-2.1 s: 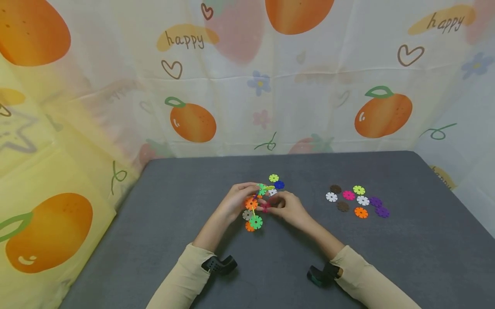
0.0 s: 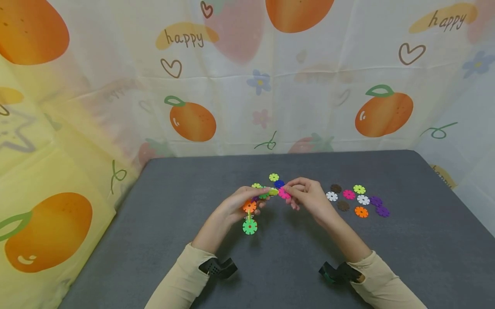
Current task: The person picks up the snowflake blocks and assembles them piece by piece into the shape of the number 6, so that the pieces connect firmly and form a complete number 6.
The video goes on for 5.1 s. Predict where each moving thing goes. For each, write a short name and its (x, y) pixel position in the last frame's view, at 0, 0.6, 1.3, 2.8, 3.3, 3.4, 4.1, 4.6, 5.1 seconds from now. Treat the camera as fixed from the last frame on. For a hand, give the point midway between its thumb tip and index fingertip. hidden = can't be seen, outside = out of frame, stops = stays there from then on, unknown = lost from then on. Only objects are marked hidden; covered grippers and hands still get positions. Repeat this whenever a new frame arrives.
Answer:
pink snowflake block: (285, 193) (286, 187) (284, 191) (281, 187) (282, 188) (281, 189) (276, 191) (272, 190) (271, 191)
right hand: (280, 187) (282, 182) (279, 185) (278, 182) (278, 185) (278, 185) (272, 194) stops

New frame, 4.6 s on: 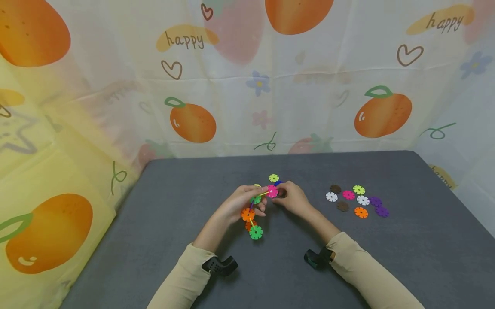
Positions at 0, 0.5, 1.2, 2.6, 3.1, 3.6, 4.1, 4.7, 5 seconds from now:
pink snowflake block: (272, 191) (271, 191) (268, 191) (271, 194) (272, 194) (271, 191) (262, 192) (265, 196) (264, 197)
right hand: (269, 197) (269, 194) (274, 193) (275, 199) (274, 198) (275, 196) (283, 192) (278, 186) (274, 184)

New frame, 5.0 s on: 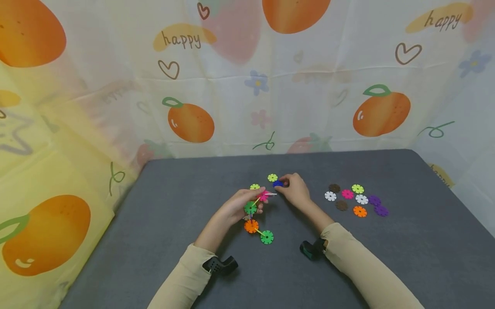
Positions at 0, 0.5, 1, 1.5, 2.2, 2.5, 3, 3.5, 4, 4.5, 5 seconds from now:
white snowflake block: (271, 194) (270, 194) (271, 194) (270, 195) (269, 195) (266, 196) (265, 197) (262, 197) (262, 195) (261, 192) (261, 190)
blue snowflake block: (278, 184) (282, 187) (280, 195) (279, 197) (276, 196) (274, 197) (272, 198) (270, 199) (269, 198) (268, 192) (269, 188)
yellow snowflake block: (272, 178) (272, 178) (272, 178) (272, 178) (272, 178) (272, 178) (272, 178) (272, 177) (274, 181) (280, 185) (280, 192)

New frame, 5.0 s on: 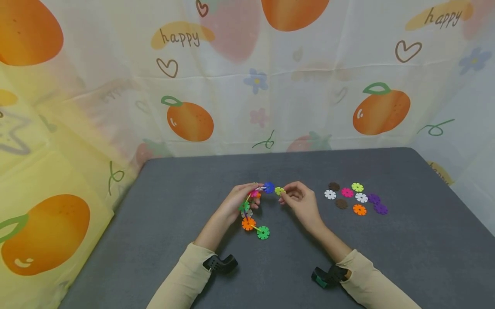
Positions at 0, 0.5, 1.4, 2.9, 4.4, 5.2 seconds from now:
multicolored snowflake block chain: (246, 207) (252, 216) (245, 219) (240, 216) (245, 217) (248, 220)
pink snowflake block: (255, 194) (256, 203) (250, 205) (243, 203) (246, 206) (248, 210)
white snowflake block: (261, 189) (262, 197) (257, 199) (248, 198) (253, 201) (255, 205)
blue snowflake block: (268, 187) (269, 192) (265, 197) (256, 195) (260, 197) (261, 198)
yellow snowflake block: (279, 191) (278, 193) (272, 197) (264, 195) (269, 197) (270, 199)
orange snowflake block: (250, 224) (250, 224) (250, 224) (250, 224) (280, 200) (279, 199)
left hand: (257, 184) (261, 191) (260, 194) (251, 192) (258, 194) (261, 197)
right hand: (276, 191) (274, 194) (269, 201) (246, 223) (277, 197) (275, 196)

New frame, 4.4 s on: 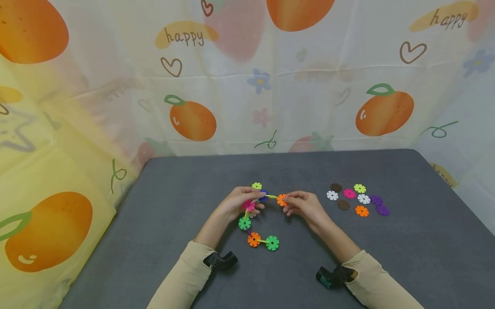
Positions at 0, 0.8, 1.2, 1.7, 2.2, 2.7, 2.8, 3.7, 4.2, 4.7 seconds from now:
multicolored snowflake block chain: (247, 217) (250, 219) (252, 221) (251, 222) (233, 216) (226, 214) (224, 214) (225, 213) (240, 216) (241, 217)
pink snowflake block: (248, 206) (251, 210) (253, 212) (249, 214) (231, 208) (224, 207) (222, 206) (223, 205) (240, 209) (241, 210)
white snowflake block: (255, 201) (257, 205) (258, 207) (254, 207) (236, 201) (228, 200) (226, 198) (227, 199) (245, 202) (246, 204)
blue snowflake block: (262, 197) (264, 198) (266, 200) (260, 202) (242, 198) (234, 196) (232, 194) (234, 195) (252, 199) (254, 200)
yellow snowflake block: (271, 197) (272, 199) (273, 200) (268, 200) (249, 194) (241, 192) (239, 191) (241, 191) (259, 197) (261, 198)
orange snowflake block: (282, 200) (281, 199) (281, 200) (276, 198) (257, 193) (248, 190) (247, 188) (248, 190) (266, 196) (269, 197)
dark green snowflake block: hidden hidden hidden hidden hidden (243, 199) (243, 199) (270, 198) (275, 199) (279, 194)
white snowflake block: (250, 213) (250, 213) (250, 213) (250, 213) (250, 213) (250, 213) (251, 213) (274, 213) stops
orange snowflake block: hidden hidden hidden hidden hidden (257, 196) (256, 198) (273, 198) (283, 197) (283, 197)
yellow snowflake block: (257, 185) (257, 185) (257, 185) (257, 185) (257, 185) (265, 186) (267, 186) (284, 186) stops
left hand: (260, 194) (263, 197) (266, 198) (265, 196) (247, 192) (237, 189) (235, 188) (239, 189) (256, 193) (259, 193)
right hand: (279, 197) (277, 196) (278, 198) (275, 194) (258, 199) (246, 196) (243, 198) (267, 204) (268, 198) (276, 193)

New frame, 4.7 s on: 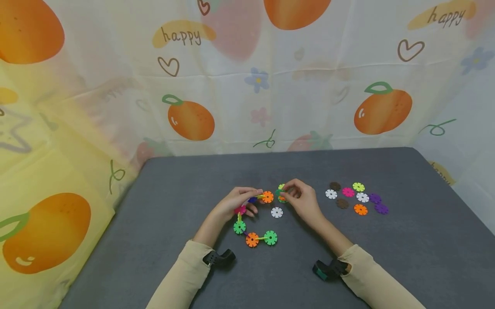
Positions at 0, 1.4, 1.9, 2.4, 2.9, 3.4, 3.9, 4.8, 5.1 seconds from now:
multicolored snowflake block chain: (241, 217) (244, 221) (243, 221) (246, 222) (247, 221) (245, 223) stops
pink snowflake block: (241, 209) (242, 218) (242, 218) (245, 220) (247, 219) (245, 223) stops
white snowflake block: (245, 203) (246, 209) (245, 210) (248, 212) (250, 211) (248, 214) stops
blue snowflake block: (253, 200) (251, 203) (251, 204) (253, 205) (255, 205) (251, 207) stops
dark green snowflake block: (278, 193) (277, 195) (275, 198) (275, 198) (276, 196) (273, 199) stops
white snowflake block: (277, 212) (277, 212) (277, 212) (277, 212) (277, 212) (277, 212) (277, 211) (279, 199) (279, 201)
right hand: (275, 193) (275, 197) (274, 199) (273, 202) (272, 199) (271, 205) (271, 212) (276, 196) (275, 197)

